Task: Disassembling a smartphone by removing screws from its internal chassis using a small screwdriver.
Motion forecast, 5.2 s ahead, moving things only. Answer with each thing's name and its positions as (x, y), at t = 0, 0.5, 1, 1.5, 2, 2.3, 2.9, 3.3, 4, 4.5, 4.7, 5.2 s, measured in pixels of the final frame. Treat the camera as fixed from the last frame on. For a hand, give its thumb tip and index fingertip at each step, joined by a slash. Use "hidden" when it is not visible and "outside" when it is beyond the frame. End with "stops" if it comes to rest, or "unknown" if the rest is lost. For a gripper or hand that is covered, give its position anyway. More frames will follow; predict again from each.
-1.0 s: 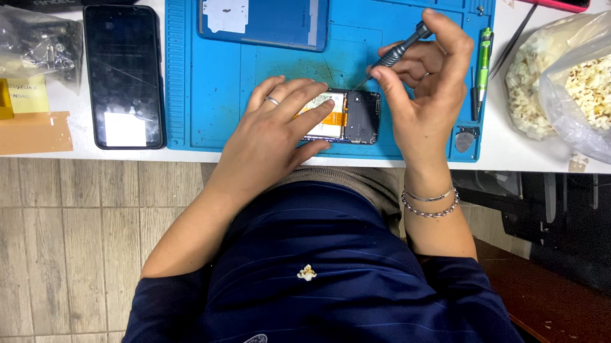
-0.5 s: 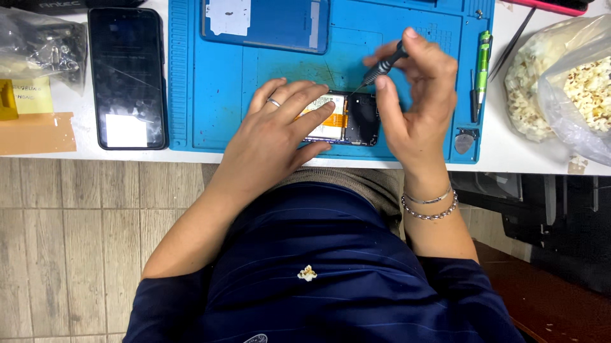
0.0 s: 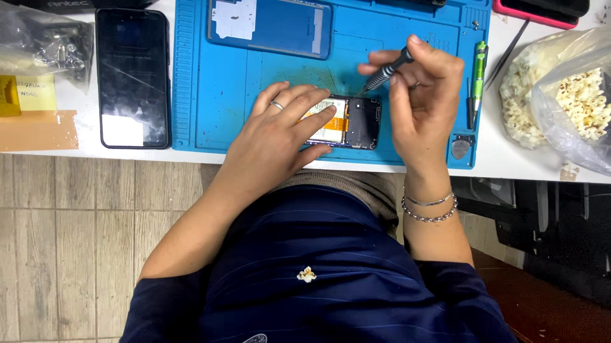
small dark gray screwdriver: (386, 72) (388, 69) (387, 71) (389, 71) (387, 77) (384, 79) (390, 68) (388, 73) (388, 73) (395, 67) (394, 68) (422, 57)
right hand: (393, 77)/(408, 49) (367, 79)/(416, 38) (387, 78)/(413, 45) (369, 81)/(419, 41) (381, 86)/(411, 55) (376, 88)/(403, 58) (380, 77)/(419, 37) (384, 83)/(413, 49) (384, 86)/(409, 54) (374, 78)/(428, 37) (382, 78)/(421, 40) (406, 63)/(459, 29)

